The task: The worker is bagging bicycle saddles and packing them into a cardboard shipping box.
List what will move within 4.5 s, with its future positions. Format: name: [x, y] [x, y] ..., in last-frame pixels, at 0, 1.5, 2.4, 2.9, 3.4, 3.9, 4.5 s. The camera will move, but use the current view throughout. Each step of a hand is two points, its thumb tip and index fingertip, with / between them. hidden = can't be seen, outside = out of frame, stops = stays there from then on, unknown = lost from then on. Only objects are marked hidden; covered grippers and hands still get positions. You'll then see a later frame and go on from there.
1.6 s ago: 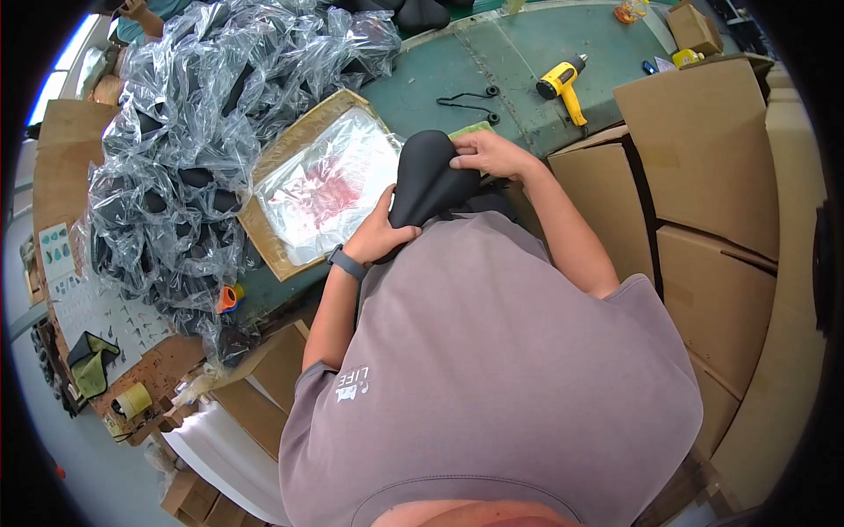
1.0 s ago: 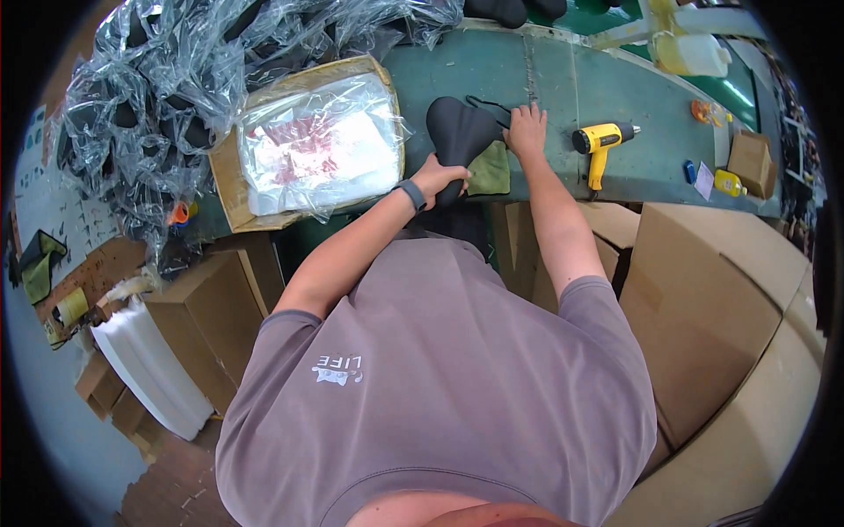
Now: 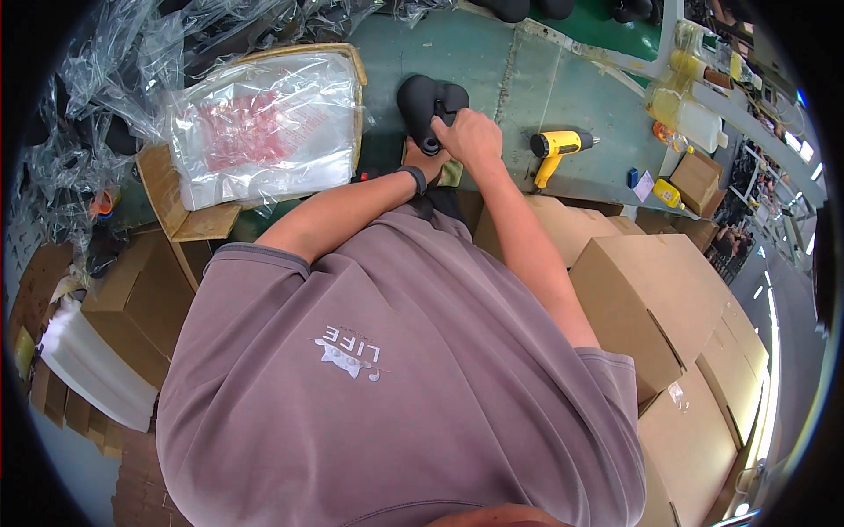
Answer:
black bicycle saddle: [427, 108] [425, 110] [423, 106] [433, 107] [431, 102] [430, 101] [394, 180]
black metal socket tool: [438, 121] [444, 99] [442, 92] [439, 137] [456, 78] [502, 90] [502, 90]
left hand: [451, 148]/[424, 136] [447, 153]/[423, 135] [444, 153]/[421, 137] [449, 153]/[422, 132] [436, 148]/[418, 131] [405, 176]/[397, 117] [338, 247]/[349, 190]
right hand: [437, 118]/[462, 128] [445, 90]/[468, 99] [445, 82]/[465, 95] [442, 130]/[464, 145] [459, 73]/[480, 86] [485, 121]/[507, 82] [444, 180]/[437, 157]

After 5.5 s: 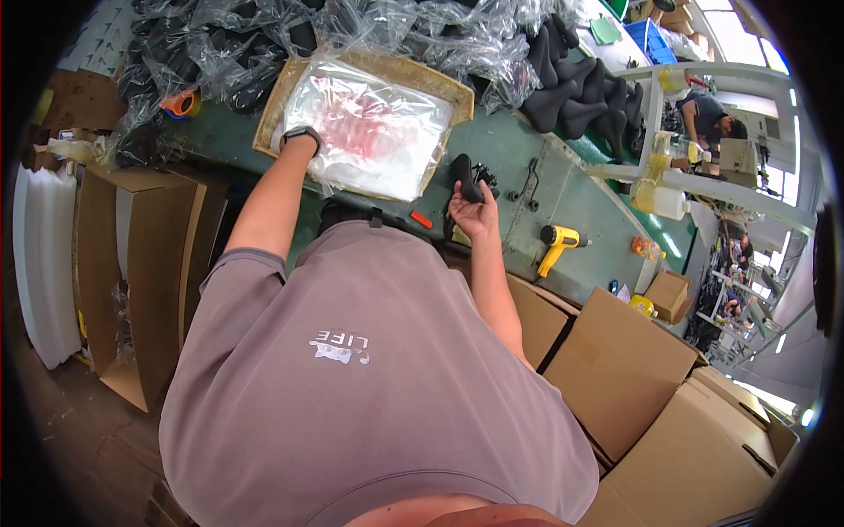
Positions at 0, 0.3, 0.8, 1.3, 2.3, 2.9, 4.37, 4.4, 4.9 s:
black bicycle saddle: [467, 180] [467, 203] [465, 167] [438, 138] [565, 133] [559, 98] hidden hidden hidden
clear plastic bag with red print: [365, 128] [366, 127] [363, 129] [406, 214] [454, 98] [551, 104] hidden hidden hidden
black bicycle saddle: hidden hidden hidden hidden hidden hidden [499, 170] [498, 173] [524, 172]
left hand: [317, 138]/[307, 131] [320, 121]/[300, 109] [333, 101]/[329, 108] [419, 196]/[424, 203] [389, 61]/[400, 63] [535, 135]/[528, 96] [414, 171]/[417, 162] [414, 168]/[413, 161] [410, 162]/[404, 156]
right hand: [484, 180]/[463, 179] [476, 208]/[463, 208] [467, 206]/[454, 190] [447, 181]/[439, 170] [539, 191]/[521, 162] [512, 143]/[539, 123] [489, 196]/[509, 199] [481, 201]/[503, 204] [499, 217]/[532, 211]

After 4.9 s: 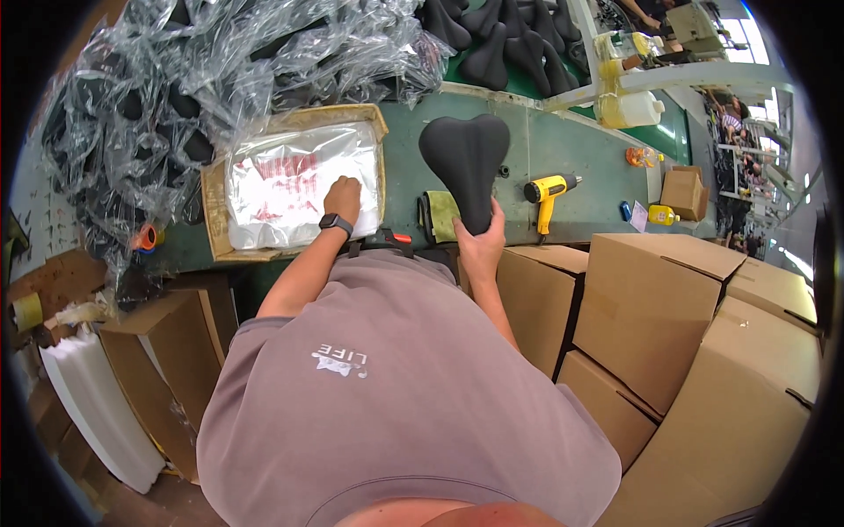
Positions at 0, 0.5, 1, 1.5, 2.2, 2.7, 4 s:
black bicycle saddle: [467, 161] [436, 220] [362, 174] [351, 183] [359, 159] [331, 180] [89, 90]
clear plastic bag with red print: [301, 184] [301, 181] [293, 181] [281, 206] [323, 247] [325, 289] [110, 87]
left hand: [364, 190]/[356, 187] [352, 184]/[351, 182] [340, 179]/[346, 190] [313, 197]/[310, 193] [301, 236]/[316, 229] [340, 253]/[343, 249] [103, 117]/[116, 96]
right hand: [459, 219]/[492, 197] [438, 245]/[431, 246] [376, 215]/[394, 174] [377, 212]/[374, 175] [381, 207]/[371, 205] [369, 226]/[354, 223] [402, 210]/[402, 181]

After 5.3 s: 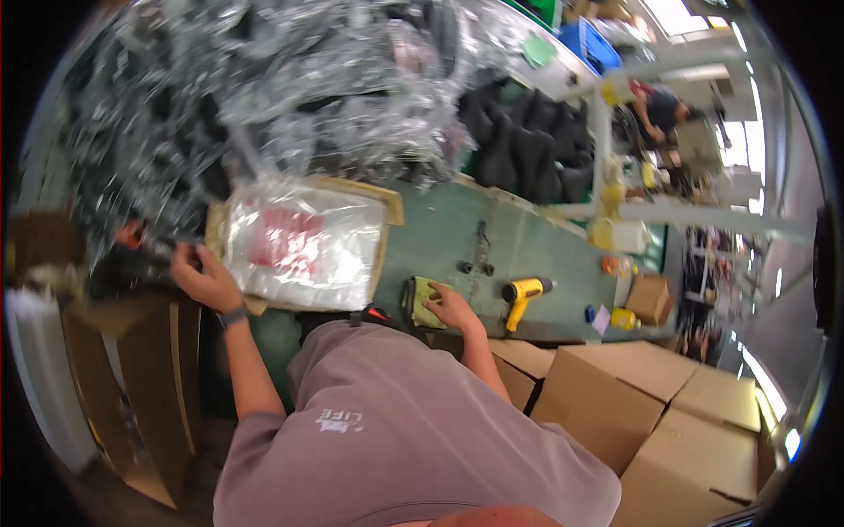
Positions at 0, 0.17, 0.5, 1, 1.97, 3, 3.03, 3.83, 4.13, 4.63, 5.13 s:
black bicycle saddle: [496, 158] [496, 158] [501, 148] [484, 194] [430, 308] [376, 286] [361, 285] [310, 270] [148, 262] [155, 235] hidden
clear plastic bag with red print: [301, 244] [301, 244] [301, 244] [301, 244] [301, 244] [291, 252] [289, 252] [318, 273] [162, 234] [157, 231] hidden
left hand: [208, 246]/[194, 245] [346, 250]/[340, 251] [352, 258]/[340, 257] [333, 258]/[331, 253] [470, 314]/[488, 288] [328, 274]/[333, 269] [330, 281]/[335, 275] [311, 377]/[306, 350] [200, 255]/[183, 241] [202, 233]/[196, 236] [291, 235]/[273, 211]
right hand: [425, 300]/[432, 280] [445, 258]/[451, 246] [494, 147]/[512, 144] [487, 186]/[505, 188] [468, 318]/[417, 336] [383, 315]/[386, 297] [371, 310]/[371, 291] [325, 302]/[334, 269] [302, 338]/[285, 301] [392, 326]/[395, 304] [473, 223]/[485, 214]

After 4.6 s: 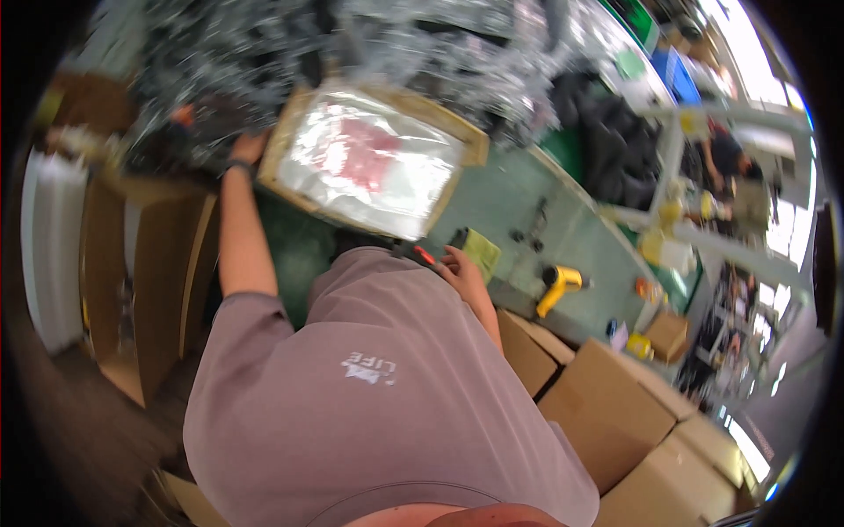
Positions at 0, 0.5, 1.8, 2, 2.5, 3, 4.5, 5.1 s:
black bicycle saddle: [592, 146] [592, 146] [582, 139] [575, 159] [545, 176] [508, 229] [417, 176] [416, 168]
clear plastic bag with red print: [369, 161] [369, 161] [369, 161] [369, 161] [369, 161] [369, 161] [342, 178] [406, 175]
left hand: [260, 130]/[251, 135] [366, 139]/[356, 110] [401, 221]/[405, 207] [443, 210]/[453, 197] [538, 310]/[559, 291] [469, 119]/[454, 119] [312, 196]/[324, 196] [372, 275]/[373, 268]
right hand: [435, 265]/[442, 244] [532, 191]/[543, 188] [570, 166]/[584, 171] [554, 175]/[551, 184] [548, 242]/[521, 220] [519, 282]/[474, 281] [431, 214]/[412, 213] [420, 226]/[444, 188]

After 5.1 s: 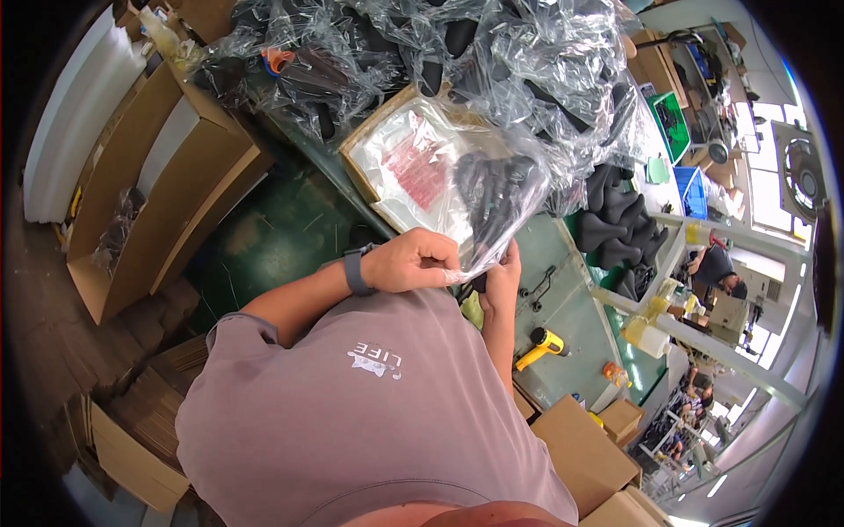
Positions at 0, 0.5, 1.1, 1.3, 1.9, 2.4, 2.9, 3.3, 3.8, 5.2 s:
black bicycle saddle: [494, 200] [371, 64] hidden hidden hidden hidden hidden hidden hidden hidden
clear plastic bag with red print: [492, 202] [379, 64] hidden hidden hidden hidden hidden hidden hidden hidden
black bicycle saddle: hidden hidden [598, 221] [595, 223] [572, 247] [524, 262] [544, 281] [485, 219] [483, 236] [408, 53]
clear plastic bag with red print: hidden [435, 180] [435, 180] [435, 180] [435, 180] [435, 180] [434, 178] [426, 177] [419, 177] [395, 58]
left hand: [450, 268]/[448, 264] [399, 71]/[398, 73] [475, 225]/[484, 206] [472, 255]/[481, 245] [470, 234]/[469, 226] [462, 218]/[460, 216] [456, 210]/[455, 209] [448, 236]/[448, 243] [413, 166]/[417, 171] [396, 61]/[352, 52]
right hand: [478, 249]/[504, 226] [448, 247]/[460, 211] [530, 270]/[539, 264] [574, 242]/[583, 247] [548, 254]/[534, 261] [490, 289]/[526, 280] [519, 308]/[514, 293] [470, 239]/[470, 229] [471, 284]/[492, 253] [516, 289]/[525, 282]

